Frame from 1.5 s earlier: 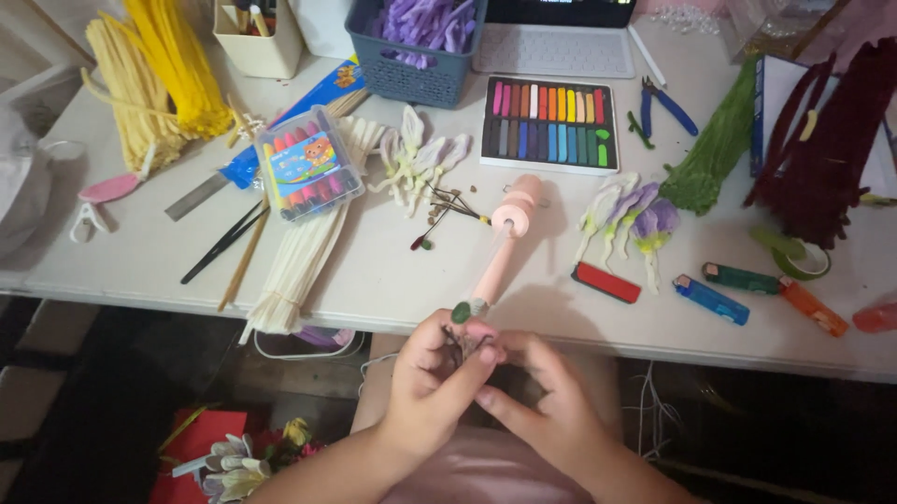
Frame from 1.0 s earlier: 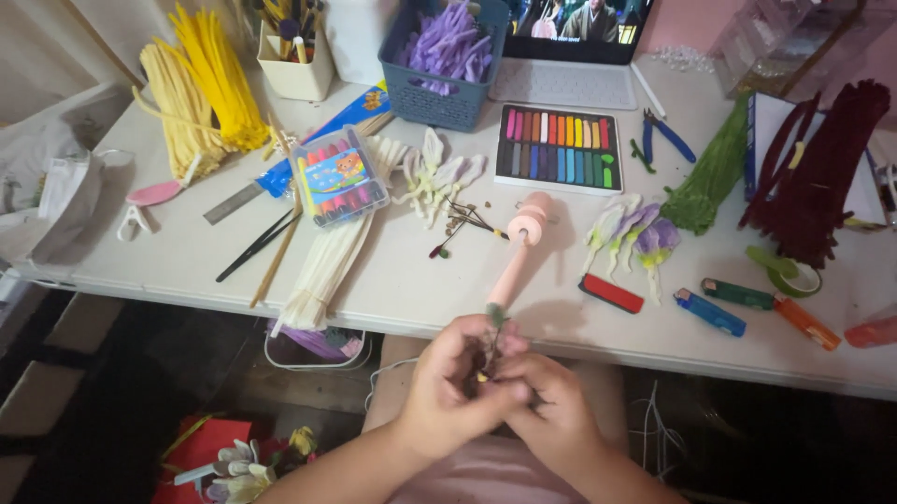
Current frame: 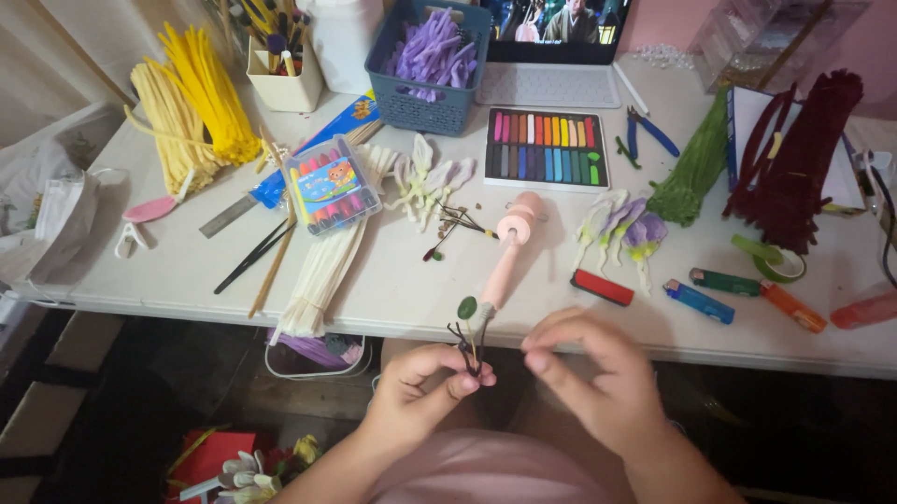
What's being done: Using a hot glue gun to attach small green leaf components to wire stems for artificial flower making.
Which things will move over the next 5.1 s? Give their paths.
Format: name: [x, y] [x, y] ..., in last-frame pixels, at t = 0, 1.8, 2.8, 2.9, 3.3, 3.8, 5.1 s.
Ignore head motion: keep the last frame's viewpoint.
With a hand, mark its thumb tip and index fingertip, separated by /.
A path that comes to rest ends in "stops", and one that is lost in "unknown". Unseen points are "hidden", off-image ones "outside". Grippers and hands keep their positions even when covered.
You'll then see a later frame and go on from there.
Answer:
pink hot glue gun: [514, 235] [514, 235] [525, 244] [553, 248] [653, 258] [628, 310] [620, 317]
wire stamen bundle with large green tip: [468, 344] [476, 354] [443, 324] [432, 315] [432, 308] [455, 327] [468, 332]
left hand: [474, 380]/[472, 377] [481, 386]/[477, 383] [446, 360]/[444, 346] [437, 357]/[434, 339] [428, 345]/[427, 329] [437, 347]/[442, 335] [439, 349]/[449, 337]
right hand: [530, 356]/[529, 351] [583, 342]/[596, 288] [499, 274]/[520, 269] [521, 279]/[540, 276] [634, 313]/[629, 275] [575, 353]/[602, 328] [587, 351]/[608, 330]

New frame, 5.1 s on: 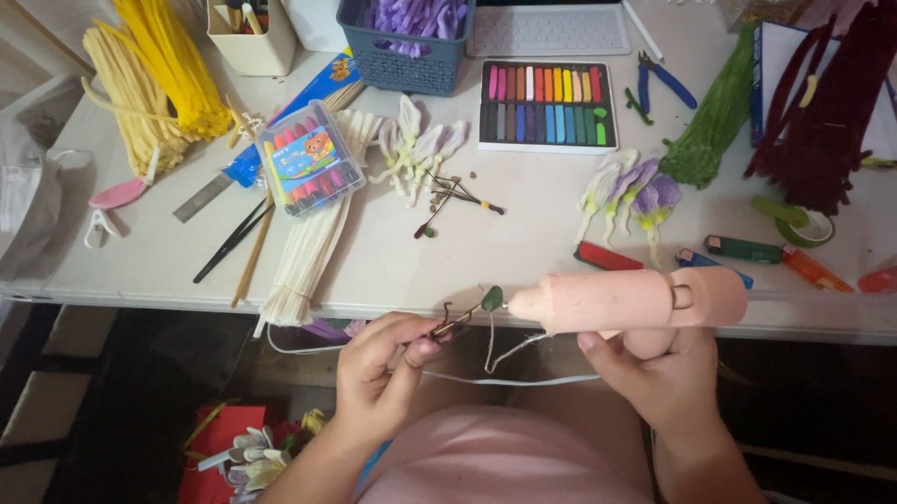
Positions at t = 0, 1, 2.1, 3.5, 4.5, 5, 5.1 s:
pink hot glue gun: [628, 301] [622, 307] [620, 310] [636, 312] [561, 205] [512, 205] [512, 205]
wire stamen bundle with large green tip: [460, 321] [461, 326] [465, 329] [460, 320] [392, 289] [387, 281] [385, 283]
left hand: [429, 341]/[439, 327] [422, 340]/[435, 339] [423, 338]/[439, 338] [424, 331]/[436, 326] [379, 311]/[397, 307] [375, 314]/[378, 304] [373, 317]/[376, 305]
right hand: [591, 333]/[614, 310] [588, 338]/[608, 304] [591, 341]/[610, 313] [601, 346]/[616, 319] [546, 255]/[569, 234] [495, 312]/[504, 304] [456, 310]/[458, 308]

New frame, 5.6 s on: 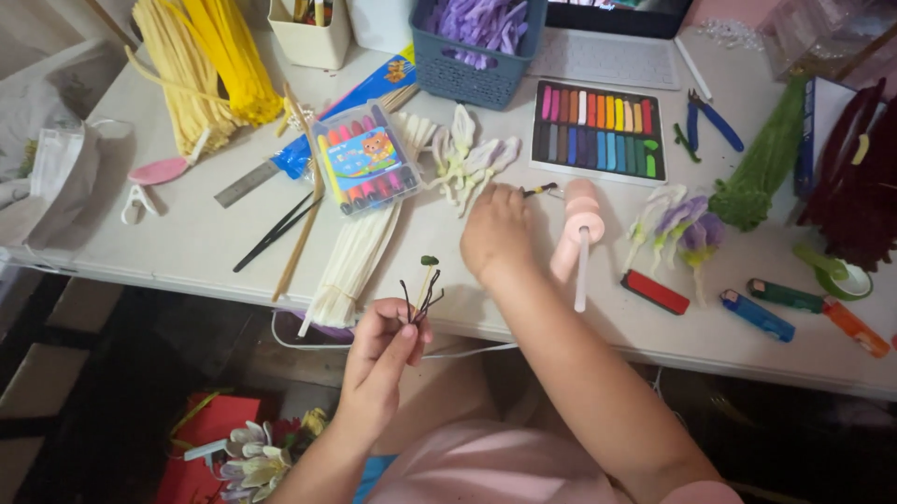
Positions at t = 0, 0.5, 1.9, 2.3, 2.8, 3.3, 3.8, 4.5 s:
wire stamen bundle with large green tip: [421, 298] [416, 298] [427, 315] [445, 323] [465, 325] [474, 317] [482, 322] [539, 351]
wire stamen bundle with yellow band: [530, 192] [472, 230] [453, 257] [475, 248] stops
left hand: [409, 331]/[411, 320] [406, 334]/[407, 323] [419, 342]/[418, 321] [422, 341]/[427, 330] [450, 345]/[451, 336] [462, 340]/[462, 334] [467, 341]/[464, 335] [509, 380]/[510, 369]
right hand: [487, 222]/[489, 193] [464, 261]/[450, 243] [454, 232]/[451, 229] [476, 301]/[482, 300] [506, 350]/[502, 335] [516, 353]/[517, 344] [527, 350]/[522, 343] [563, 382]/[571, 373]

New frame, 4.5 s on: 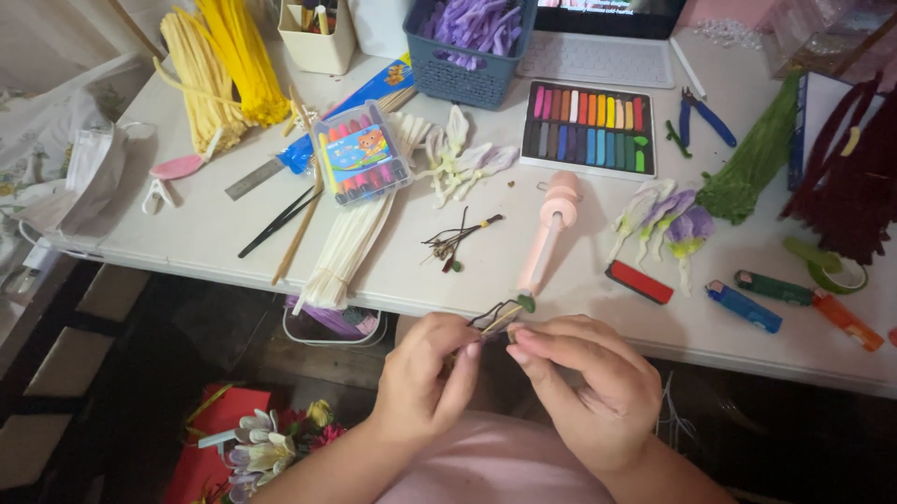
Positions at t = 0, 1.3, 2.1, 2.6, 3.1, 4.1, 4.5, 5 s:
wire stamen bundle with large green tip: [496, 319] [507, 328] [509, 337] [511, 341] [500, 336] [485, 400] [484, 388] [486, 410]
small tan seed-like tip: [514, 329] [520, 329] [524, 341] [518, 344] [513, 340] [524, 410] [512, 381] [499, 387]
left hand: [470, 348]/[472, 339] [475, 360]/[494, 338] [479, 366]/[500, 352] [479, 365]/[499, 353] [469, 355]/[486, 349] [484, 405]/[489, 401] [473, 386]/[479, 385] [470, 393]/[472, 395]
right hand: [515, 347]/[518, 336] [522, 344]/[526, 338] [527, 352]/[531, 346] [526, 353]/[530, 340] [551, 355]/[556, 338] [524, 413]/[523, 409] [518, 401]/[507, 382] [522, 354]/[540, 386]

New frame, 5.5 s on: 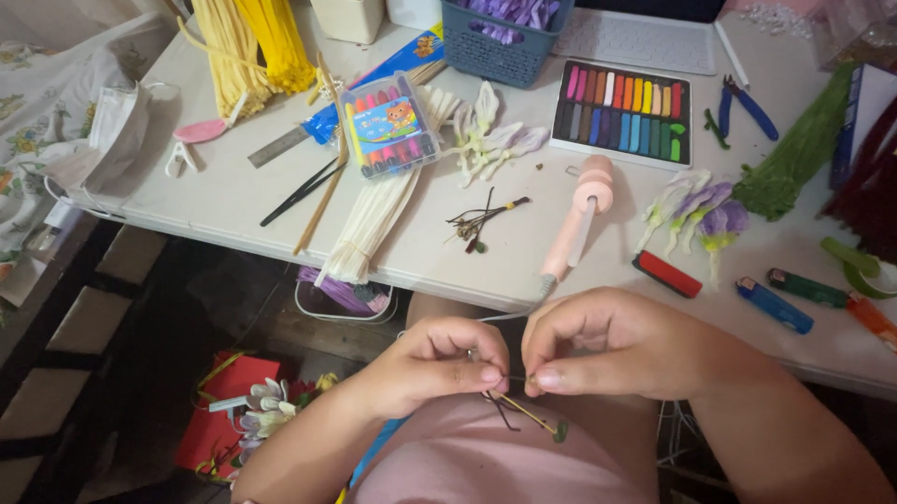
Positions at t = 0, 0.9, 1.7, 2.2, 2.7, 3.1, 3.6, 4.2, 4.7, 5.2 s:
pink hot glue gun: [589, 204] [589, 204] [589, 204] [589, 204] [589, 204] [589, 204] [578, 205] [682, 240] [669, 303] [656, 318]
wire stamen bundle with large green tip: [507, 400] [507, 399] [505, 387] [505, 359] [511, 341] [508, 320] [494, 298] [472, 275] [476, 290] [488, 295]
small tan seed-like tip: [531, 382] [523, 377] [517, 354] [506, 320] [496, 303] [489, 291] [480, 279] [465, 250] [467, 272] [471, 301]
left hand: [499, 376]/[498, 383] [497, 374]/[497, 379] [489, 361]/[492, 367] [486, 339]/[491, 348] [486, 352]/[496, 322] [486, 351]/[485, 334] [478, 318]/[477, 300] [451, 294]/[460, 283] [455, 308]/[454, 297] [463, 314]/[463, 308]
right hand: [536, 380]/[538, 387] [531, 375]/[527, 385] [554, 349]/[524, 344] [529, 379]/[527, 354] [537, 347]/[542, 342] [544, 333]/[544, 328] [543, 246]/[581, 236] [639, 295]/[635, 262] [600, 321]/[654, 266] [614, 316]/[654, 293]

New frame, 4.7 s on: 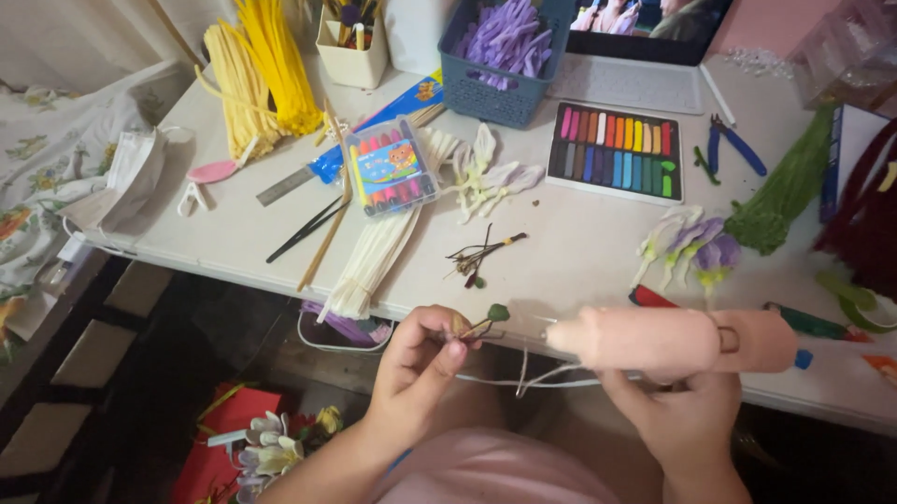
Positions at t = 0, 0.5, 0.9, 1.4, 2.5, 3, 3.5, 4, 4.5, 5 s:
pink hot glue gun: [666, 340] [653, 355] [653, 356] [657, 320] [581, 241] stops
wire stamen bundle with large green tip: [476, 329] [487, 335] [487, 336] [482, 330] [445, 290] [436, 294] [442, 299] [472, 320] [484, 338] [486, 339]
small tan seed-like tip: [468, 310] [471, 341] [471, 340] [466, 331] [427, 261] [423, 270] [433, 272] [467, 290] [486, 310] [489, 314]
small tan seed-like tip: hidden hidden hidden hidden hidden hidden hidden [501, 336] [500, 349] [502, 354]
left hand: [455, 347]/[455, 336] [464, 354]/[463, 347] [464, 354]/[465, 348] [460, 351]/[459, 343] [427, 317]/[428, 306] [421, 320]/[421, 313] [418, 320]/[425, 312] [450, 336]/[454, 329] [465, 353]/[472, 346] [469, 354]/[476, 347]
right hand: [599, 358]/[650, 303] [613, 353]/[651, 330] [614, 355]/[653, 334] [614, 338]/[649, 340] [509, 326]/[513, 330] [461, 277]/[475, 273] [472, 284]/[479, 292] [511, 337]/[506, 338] [514, 350]/[503, 350] [513, 352]/[502, 351]

